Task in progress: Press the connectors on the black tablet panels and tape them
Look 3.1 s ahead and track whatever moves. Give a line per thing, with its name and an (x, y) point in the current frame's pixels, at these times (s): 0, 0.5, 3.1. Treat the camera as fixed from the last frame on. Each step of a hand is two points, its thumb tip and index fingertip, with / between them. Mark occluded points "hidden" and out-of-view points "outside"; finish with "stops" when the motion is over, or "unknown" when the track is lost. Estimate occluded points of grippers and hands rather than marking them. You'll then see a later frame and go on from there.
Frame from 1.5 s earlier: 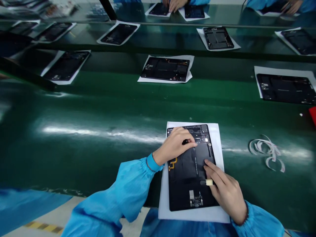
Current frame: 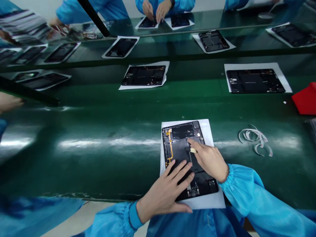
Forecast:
black flex cable: (191, 160) (191, 160) (192, 168)
small black tool with yellow band: (193, 150) (207, 147) (220, 154)
left hand: (191, 216)/(194, 174) (152, 167)/(160, 157) unknown
right hand: (196, 150)/(188, 141) (209, 146)/(204, 140) (205, 159)/(203, 155)

